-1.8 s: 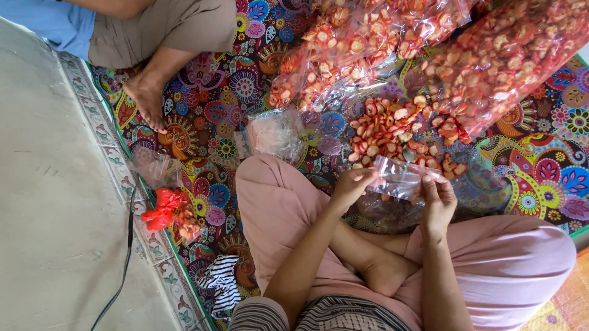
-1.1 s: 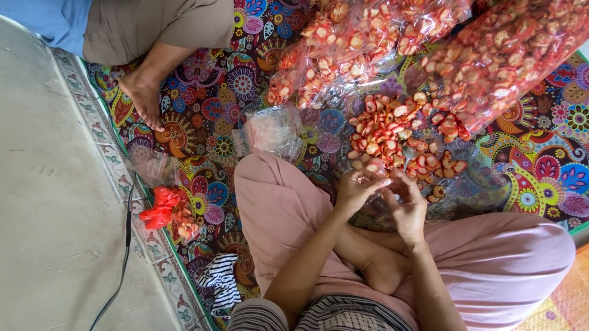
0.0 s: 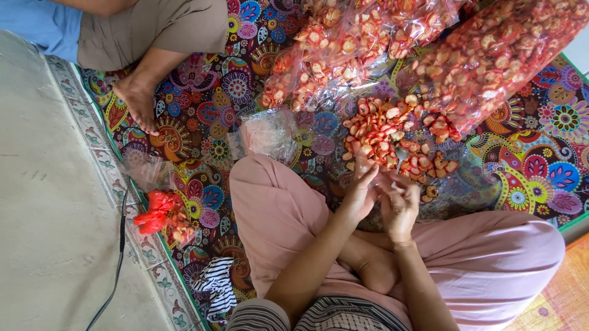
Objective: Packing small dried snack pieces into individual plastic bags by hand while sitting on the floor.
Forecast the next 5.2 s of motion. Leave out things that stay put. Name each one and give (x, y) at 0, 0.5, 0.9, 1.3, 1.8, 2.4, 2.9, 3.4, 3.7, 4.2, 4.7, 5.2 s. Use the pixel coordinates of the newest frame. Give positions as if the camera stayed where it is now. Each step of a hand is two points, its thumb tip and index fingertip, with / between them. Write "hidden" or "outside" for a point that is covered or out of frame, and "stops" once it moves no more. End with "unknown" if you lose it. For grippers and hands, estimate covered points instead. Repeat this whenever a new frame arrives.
small clear plastic bag: (377, 173) (370, 172) (374, 167) (341, 166) (350, 167) (348, 167) (353, 169) (355, 168) (356, 168) (352, 166) (353, 166) (372, 160)
metal spoon: (400, 158) (400, 158) (400, 158) (401, 174) (406, 171) (438, 154) (442, 128) (444, 144) (461, 154) (477, 175) (449, 174) (453, 165)
left hand: (378, 163)/(358, 146) (374, 157)/(379, 153) (370, 144)/(374, 144) (341, 156)/(337, 147) (345, 157)/(347, 149) (346, 158)/(349, 151) (348, 158)/(352, 150) (349, 157)/(355, 153) (351, 158)/(354, 152) (349, 161)/(353, 152) (349, 154)/(355, 154) (366, 142)/(373, 148)
right hand: (386, 185)/(379, 181) (372, 192)/(379, 182) (371, 191)/(373, 191) (396, 187)/(398, 187) (394, 198)/(397, 190) (463, 160)/(457, 155) (459, 129)/(460, 127) (454, 146)/(455, 142) (491, 165)/(493, 160) (511, 183)/(512, 175) (471, 176)/(475, 172) (486, 166)/(493, 159)

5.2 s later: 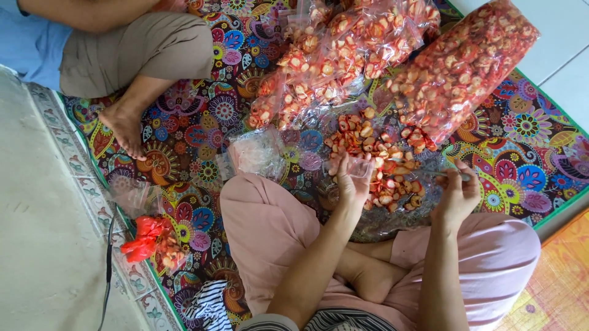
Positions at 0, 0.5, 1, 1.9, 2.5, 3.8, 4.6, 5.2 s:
small clear plastic bag: (352, 170) (359, 172) (335, 171) (342, 175) (360, 164) (338, 162) (348, 164) (355, 166)
metal spoon: (425, 171) (385, 171) (419, 160) (412, 173) (408, 167) (401, 161) (419, 166) (373, 161)
left hand: (345, 154)/(352, 159) (346, 153)/(352, 160) (331, 152)/(333, 155) (339, 161)/(343, 161) (348, 148)/(356, 153) (330, 147)/(336, 151) (331, 145)/(344, 149) (334, 149)/(351, 152)
right hand: (454, 170)/(459, 163) (400, 176)/(394, 175) (448, 173)/(447, 167) (433, 178)/(436, 173) (438, 165)/(439, 159) (418, 160)/(416, 159) (443, 165)/(444, 160) (399, 169)/(392, 165)

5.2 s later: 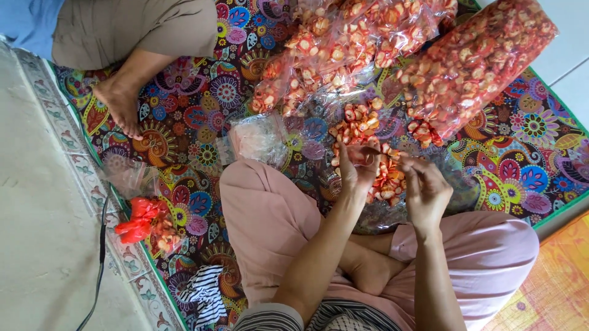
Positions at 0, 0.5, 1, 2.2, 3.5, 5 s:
small clear plastic bag: (358, 158) (362, 157) (353, 159) (348, 159) (343, 153) (338, 156)
metal spoon: (382, 154) (389, 169) (420, 162) (420, 171) (408, 159) (416, 168)
left hand: (338, 139)/(355, 143) (360, 142)/(363, 144) (351, 144)/(350, 147) (339, 140)/(346, 148) (347, 145)/(347, 142) (331, 146)/(339, 150)
right hand: (408, 163)/(402, 159) (396, 178)/(393, 177) (443, 177)/(444, 171) (441, 175)/(444, 167) (443, 170)/(442, 164) (437, 163)/(440, 158)

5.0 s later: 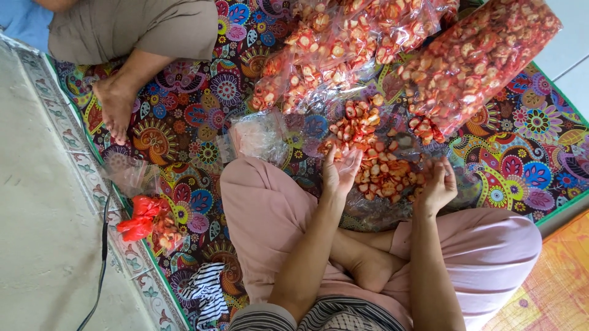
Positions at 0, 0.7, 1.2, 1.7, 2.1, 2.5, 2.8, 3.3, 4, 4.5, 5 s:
small clear plastic bag: (340, 155) (340, 156) (347, 159) (348, 158) (344, 153) (338, 154) (345, 158) (372, 171) (379, 184) (370, 172) (370, 169)
metal spoon: (419, 167) (409, 159) (422, 164) (381, 161) (393, 180) (396, 173) (382, 183) (376, 204) stops
left hand: (333, 145)/(341, 149) (333, 145)/(342, 149) (334, 144)/(346, 149) (321, 141)/(344, 149) (325, 139)/(340, 144) (330, 141)/(336, 145) (336, 138)/(340, 145) (376, 162)/(368, 158) (392, 191)/(390, 181) (370, 157)/(369, 158) (357, 151)/(363, 150)
right hand: (441, 163)/(444, 157) (426, 162)/(428, 155) (447, 167)/(449, 159) (406, 171)/(402, 164) (394, 184)/(392, 181) (412, 180)/(409, 178) (376, 203)/(371, 198) (376, 178)/(388, 174) (385, 179)/(385, 175) (381, 183)/(386, 174) (390, 177)/(388, 172)

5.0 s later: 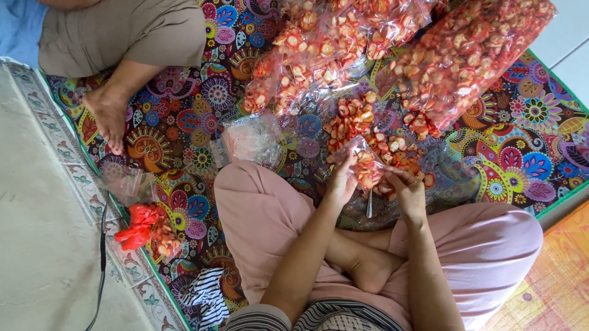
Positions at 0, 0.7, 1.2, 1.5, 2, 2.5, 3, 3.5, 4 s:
small clear plastic bag: (365, 165) (388, 172) (373, 173) (375, 173) (376, 174) (378, 176) (379, 176) (380, 169) (377, 151)
left hand: (351, 148)/(358, 147) (388, 180)/(380, 162) (371, 160)/(373, 162) (371, 164)/(371, 161) (368, 160)/(369, 164) (371, 162)/(370, 167) (374, 165)/(373, 168) (379, 156)/(379, 154) (368, 138)/(364, 138)
right hand: (387, 172)/(384, 167) (399, 165)/(398, 169) (388, 167)/(387, 168) (394, 168)/(395, 170) (392, 168)/(393, 170) (393, 169)/(392, 171) (388, 167)/(388, 171) (385, 156)/(382, 157) (385, 148)/(382, 156)

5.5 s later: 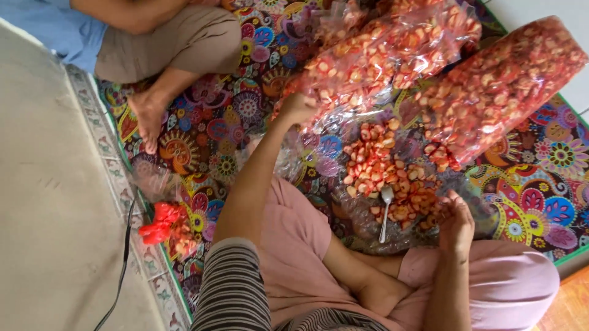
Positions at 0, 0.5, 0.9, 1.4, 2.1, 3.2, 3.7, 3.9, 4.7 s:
small clear plastic bag: hidden hidden hidden hidden (286, 151) (346, 175) (396, 199) (403, 196) (406, 188)
left hand: (323, 114)/(318, 114) (290, 155)/(287, 139) (285, 159)/(292, 152) (282, 156)/(286, 149) (280, 151)/(277, 152) (338, 161)/(348, 157) (393, 185)/(399, 183) (408, 190)/(396, 186) (412, 210)/(408, 191)
right hand: (462, 200)/(453, 191) (458, 205)/(450, 196) (458, 205)/(451, 195) (455, 206)/(447, 196) (449, 203)/(444, 195) (406, 202)/(407, 198) (405, 203)/(404, 202) (406, 197)/(410, 198) (411, 192)/(414, 198)

